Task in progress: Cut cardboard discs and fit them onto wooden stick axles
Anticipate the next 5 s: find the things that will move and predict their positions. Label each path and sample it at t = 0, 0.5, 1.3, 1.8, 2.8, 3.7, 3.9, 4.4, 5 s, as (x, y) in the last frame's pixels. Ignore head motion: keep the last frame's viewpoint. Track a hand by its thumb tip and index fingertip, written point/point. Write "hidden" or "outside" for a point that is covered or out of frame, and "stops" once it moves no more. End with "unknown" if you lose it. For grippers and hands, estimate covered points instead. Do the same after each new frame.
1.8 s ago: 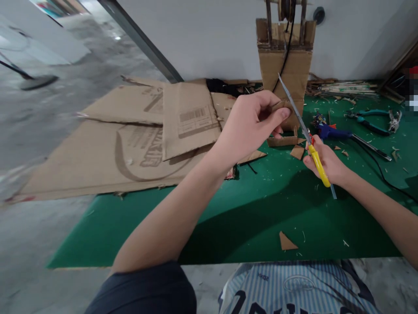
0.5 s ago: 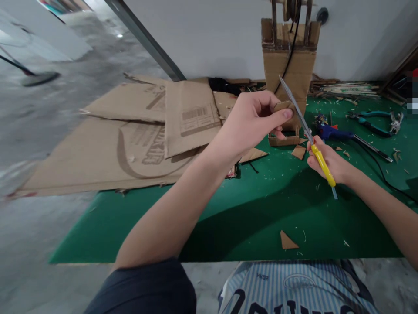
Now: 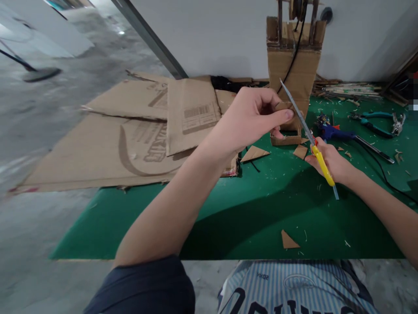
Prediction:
small cardboard disc: (284, 110) (289, 111) (287, 110) (292, 108) (290, 109) (288, 105) (284, 101) (291, 106) (288, 109)
left hand: (298, 117)/(280, 120) (300, 109)/(283, 120) (297, 113)/(285, 120) (297, 109)/(285, 121) (294, 108)/(285, 123) (297, 100)/(287, 115) (293, 94)/(284, 111) (296, 100)/(286, 117) (300, 106)/(283, 121)

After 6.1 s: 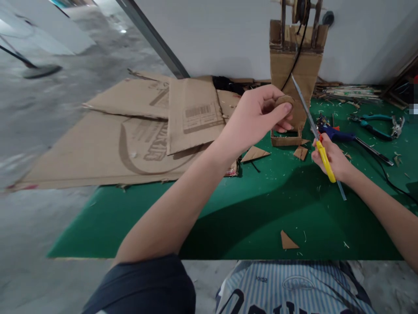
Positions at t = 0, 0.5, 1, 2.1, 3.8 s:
yellow-handled scissors: (317, 138) (314, 141) (313, 141) (314, 140) (327, 130)
small cardboard disc: (284, 104) (287, 109) (286, 111) (285, 114) hidden
left hand: (288, 104)/(286, 112) (294, 117)/(286, 127) (293, 118)/(284, 128) (291, 121)/(276, 129) (302, 156)/(300, 148)
right hand: (303, 152)/(314, 147) (301, 156)/(314, 149) (304, 155)/(317, 149) (306, 155)/(319, 148) (316, 139)/(317, 143)

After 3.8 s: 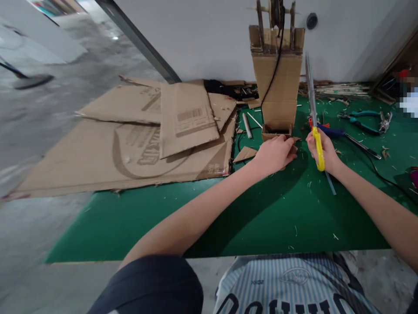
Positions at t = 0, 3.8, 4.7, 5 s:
yellow-handled scissors: (315, 127) (305, 140) (303, 137) (302, 139)
four-sided cardboard piece: (293, 151) (280, 109) (274, 103) (272, 101)
left hand: (293, 155)/(291, 147) (293, 116)/(269, 121) (276, 102)/(264, 100) (280, 103)/(263, 104)
right hand: (303, 137)/(307, 140) (292, 153)/(300, 151) (291, 153)/(298, 152) (292, 152)/(297, 152)

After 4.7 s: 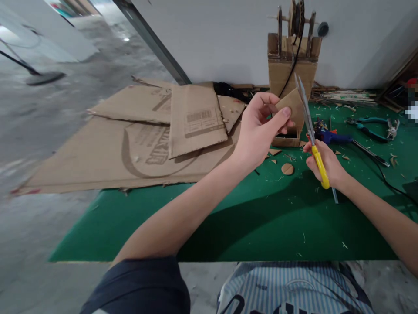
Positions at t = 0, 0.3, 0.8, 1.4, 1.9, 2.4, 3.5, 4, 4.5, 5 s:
four-sided cardboard piece: (291, 109) (290, 107) (293, 110) (288, 101) (292, 110) (294, 110) (289, 110) (290, 111) (286, 105) (288, 109)
left hand: (292, 108)/(278, 105) (296, 109)/(277, 109) (304, 113)/(280, 118) (292, 104)/(280, 107) (296, 107)/(282, 113) (300, 109)/(283, 118) (290, 104)/(281, 112) (294, 106)/(283, 110) (293, 104)/(281, 109) (293, 104)/(277, 108)

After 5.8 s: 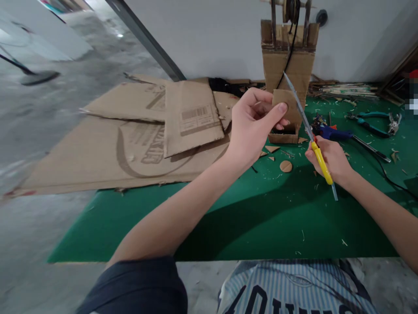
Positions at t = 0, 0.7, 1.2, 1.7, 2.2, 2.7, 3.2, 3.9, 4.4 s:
four-sided cardboard piece: (286, 106) (286, 106) (278, 98) (281, 102) (282, 102) (277, 100) (281, 98) (285, 102) (285, 105)
left hand: (292, 102)/(272, 106) (290, 103)/(269, 108) (286, 100)/(275, 97) (287, 102)/(278, 102) (290, 102)/(280, 105) (284, 99)/(277, 105) (286, 102)/(273, 99) (293, 106)/(275, 108) (293, 109)/(277, 111)
right hand: (300, 150)/(309, 153) (300, 148)/(313, 156) (298, 153)/(305, 147) (299, 154)/(305, 149) (297, 151)/(313, 155) (299, 153)/(299, 141) (297, 152)/(298, 141) (298, 152)/(301, 145) (296, 153)/(303, 146)

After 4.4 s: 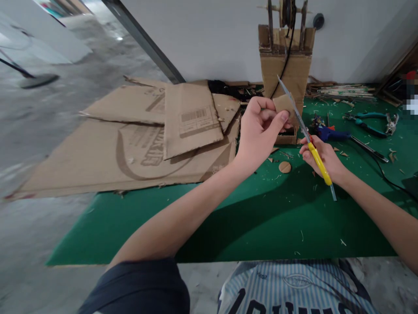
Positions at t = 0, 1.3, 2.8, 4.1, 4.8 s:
left hand: (290, 111)/(275, 113) (294, 115)/(277, 118) (299, 115)/(278, 120) (295, 109)/(284, 116) (293, 107)/(285, 115)
right hand: (295, 154)/(301, 147) (299, 153)/(303, 152) (296, 154)/(307, 157) (296, 160)/(298, 153) (302, 147)/(314, 161)

